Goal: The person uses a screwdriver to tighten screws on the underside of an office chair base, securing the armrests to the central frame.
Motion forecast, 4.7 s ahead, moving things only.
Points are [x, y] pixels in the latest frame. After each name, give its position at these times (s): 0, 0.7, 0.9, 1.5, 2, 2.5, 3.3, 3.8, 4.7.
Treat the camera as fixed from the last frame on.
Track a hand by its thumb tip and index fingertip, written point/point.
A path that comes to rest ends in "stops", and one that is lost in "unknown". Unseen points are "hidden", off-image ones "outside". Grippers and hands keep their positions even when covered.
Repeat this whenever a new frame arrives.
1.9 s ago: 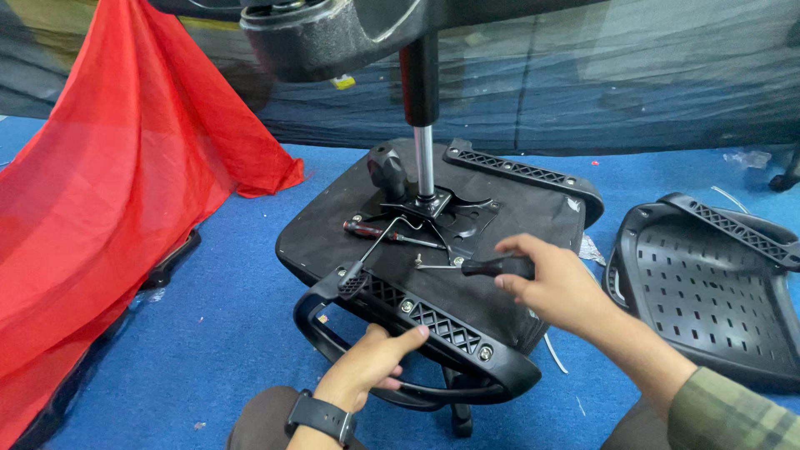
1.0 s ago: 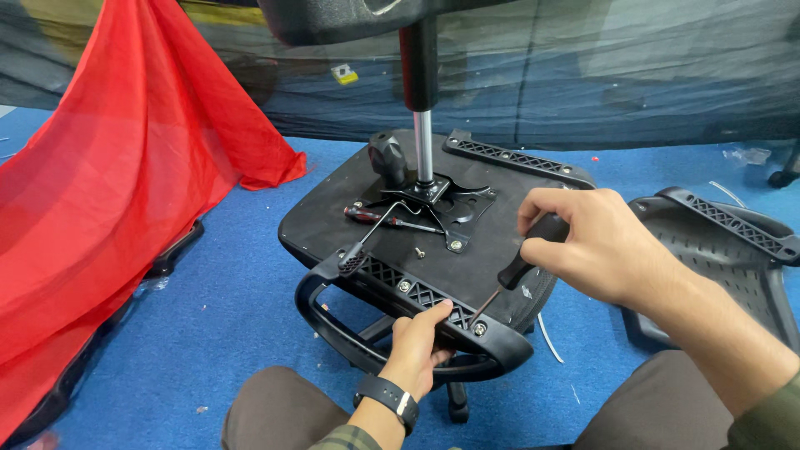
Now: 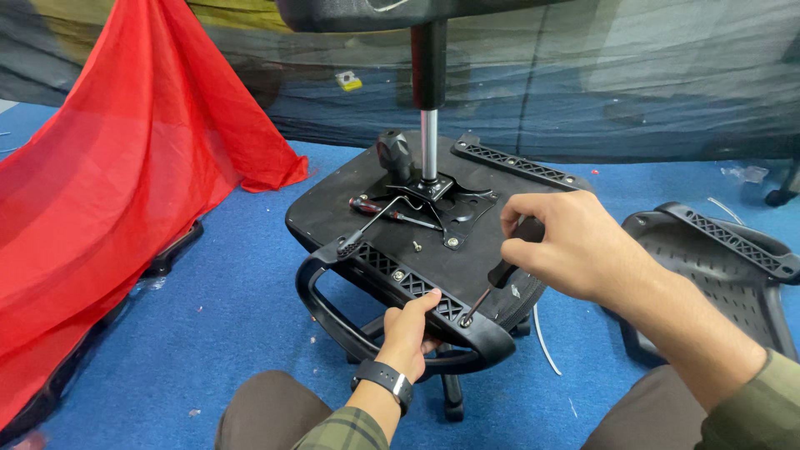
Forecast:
black-handled screwdriver: [505, 267] [483, 268] [476, 269] [474, 266] [453, 269] [450, 269] [455, 269] stops
silver screw with washer: [465, 321] [465, 321] [446, 321] stops
left hand: [435, 291]/[437, 297] [426, 289]/[421, 295] [427, 287]/[430, 300] [438, 287]/[440, 301] [439, 285]/[442, 294] stops
right hand: [513, 246]/[511, 231] [488, 252]/[489, 232] [477, 253]/[481, 233] [466, 252]/[489, 224] [447, 286]/[441, 249] [429, 257]/[445, 228] [436, 268]/[444, 246] [439, 247]/[462, 224] [454, 263]/[448, 236]

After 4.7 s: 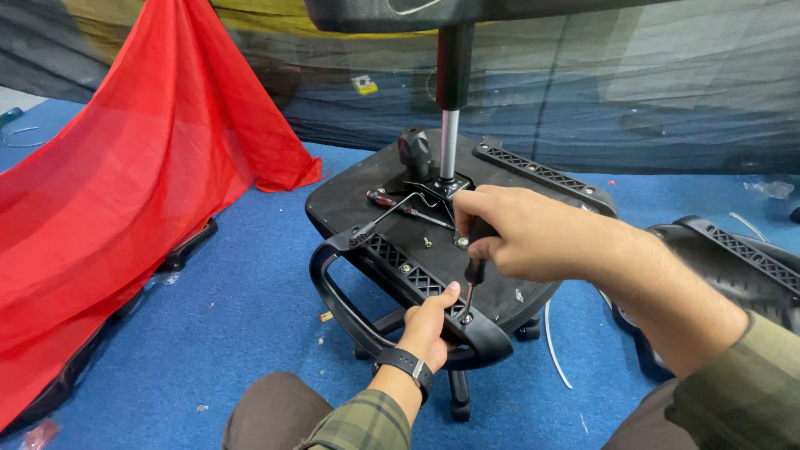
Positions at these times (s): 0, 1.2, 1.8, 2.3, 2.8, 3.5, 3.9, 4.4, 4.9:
black-handled screwdriver: [476, 265] [477, 268] [478, 259] [477, 261] [481, 265] [481, 259] [484, 269] [497, 269] [503, 266]
right hand: [473, 260]/[468, 234] [471, 274]/[458, 250] [451, 264]/[465, 214] [449, 269]/[455, 225] [475, 284]/[449, 240] [458, 271]/[457, 219] [479, 281]/[466, 261] [482, 253]/[498, 240] [486, 241]/[520, 235]

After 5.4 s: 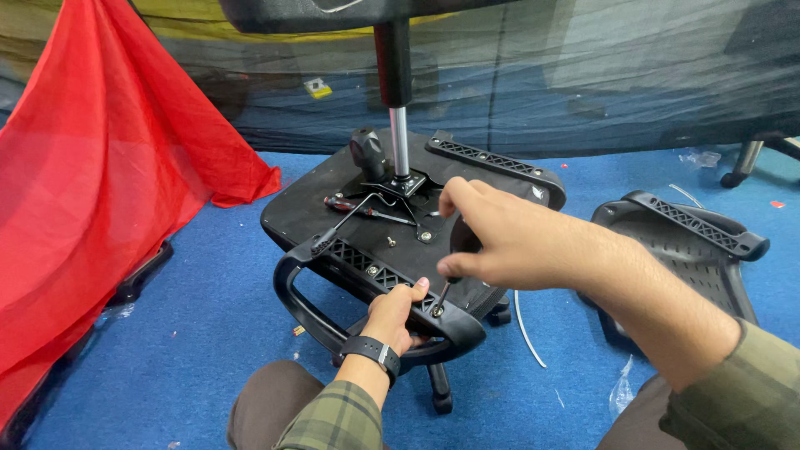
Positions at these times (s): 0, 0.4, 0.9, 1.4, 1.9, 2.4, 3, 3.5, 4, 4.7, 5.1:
black-handled screwdriver: [456, 260] [452, 258] [452, 253] [451, 252] [458, 256] [462, 260] [474, 254] stops
silver screw with washer: [436, 311] [440, 311] [443, 310] [443, 308] [448, 312] [457, 313] stops
left hand: [424, 281]/[420, 291] [431, 284]/[426, 293] [434, 288]/[432, 296] [419, 274]/[423, 282] [424, 281]/[428, 286] [435, 286]/[434, 291] [438, 284]/[439, 291] [438, 282]/[439, 310] [454, 299]/[438, 293] [458, 334]/[461, 307] [458, 336]/[461, 307]
right hand: [444, 266]/[447, 214] [451, 257]/[431, 216] [438, 242]/[436, 200] [440, 238]/[438, 204] [436, 238]/[446, 228] [445, 245]/[438, 222] [446, 230]/[466, 220] [449, 239]/[455, 213] [450, 249]/[448, 211] [439, 233]/[455, 224] [472, 246]/[451, 214]

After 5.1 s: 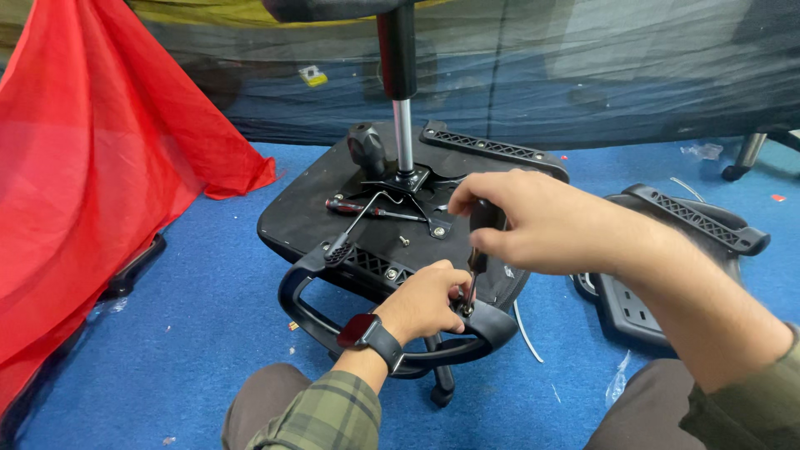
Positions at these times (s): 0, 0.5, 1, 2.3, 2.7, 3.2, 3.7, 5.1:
black-handled screwdriver: [479, 252] [476, 255] [481, 256] [474, 259] [472, 261] [474, 261] [474, 264] [528, 247]
left hand: [461, 333]/[464, 303] [460, 330]/[463, 301] [460, 331]/[460, 305] [466, 319]/[456, 304] [462, 314]/[456, 304] stops
right hand: [479, 242]/[456, 208] [472, 251]/[430, 220] [478, 250]/[456, 223] [478, 259]/[453, 229] [456, 240]/[457, 226] [460, 247]/[479, 218] [450, 251]/[455, 228] [568, 209]/[566, 224]

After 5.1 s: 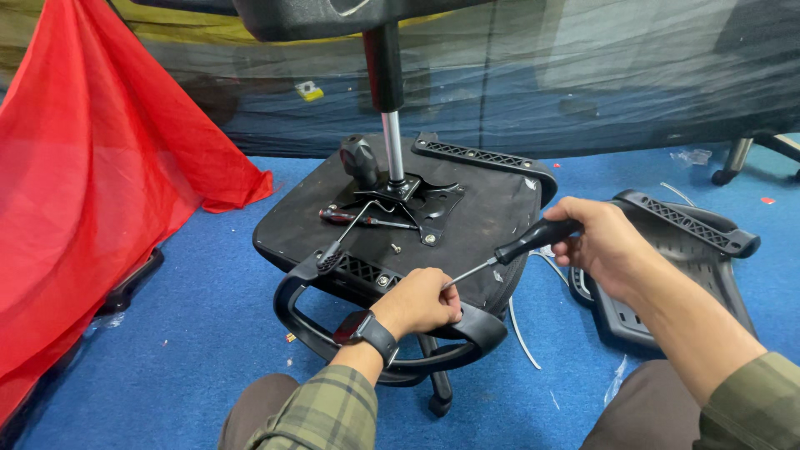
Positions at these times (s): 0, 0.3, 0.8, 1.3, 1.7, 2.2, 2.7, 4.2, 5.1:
black-handled screwdriver: [515, 249] [524, 257] [533, 243] [507, 257] [502, 261] [494, 265] [485, 267] [455, 219] [439, 203]
left hand: [454, 316]/[449, 312] [455, 309]/[449, 311] [459, 312]/[449, 308] [459, 304]/[447, 303] [460, 305]/[451, 303] [458, 302]/[447, 300] [453, 291]/[443, 298] [393, 287]/[378, 277] [391, 294]/[365, 274]
right hand: [552, 211]/[550, 225] [565, 224]/[567, 238] [585, 233]/[579, 245] [503, 289]/[493, 275] [482, 296]/[496, 290] [476, 306]/[495, 296] [470, 305]/[479, 296] [453, 251]/[457, 244] [437, 229]/[440, 227]

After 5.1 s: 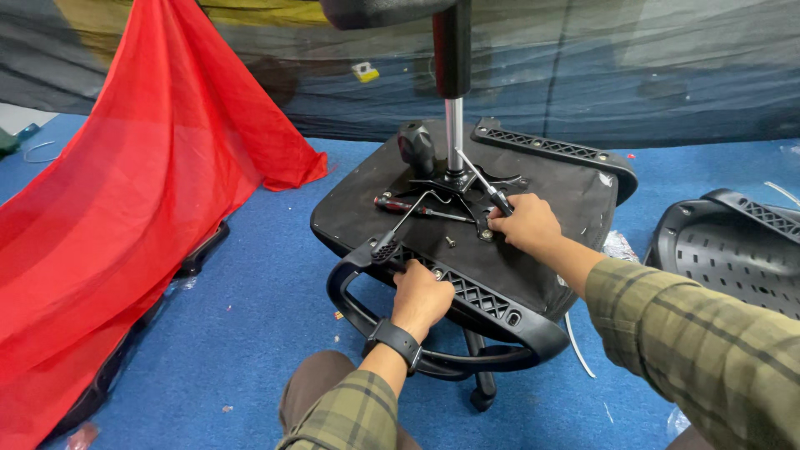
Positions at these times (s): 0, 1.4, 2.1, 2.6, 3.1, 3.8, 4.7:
black-handled screwdriver: [496, 196] [512, 242] [511, 235] [529, 230] [529, 224] [511, 218] [509, 210]
left hand: [439, 287]/[414, 264] [419, 259]/[414, 271] [441, 267]/[447, 269] [472, 268]/[474, 271] [482, 272]/[476, 273] [486, 273]/[478, 294] [510, 286]/[498, 261]
right hand: [492, 223]/[495, 221] [527, 251]/[521, 252] [520, 222]/[538, 196] [525, 212]/[548, 191] [517, 203]/[552, 162] [488, 209]/[491, 171] [508, 189]/[486, 160]

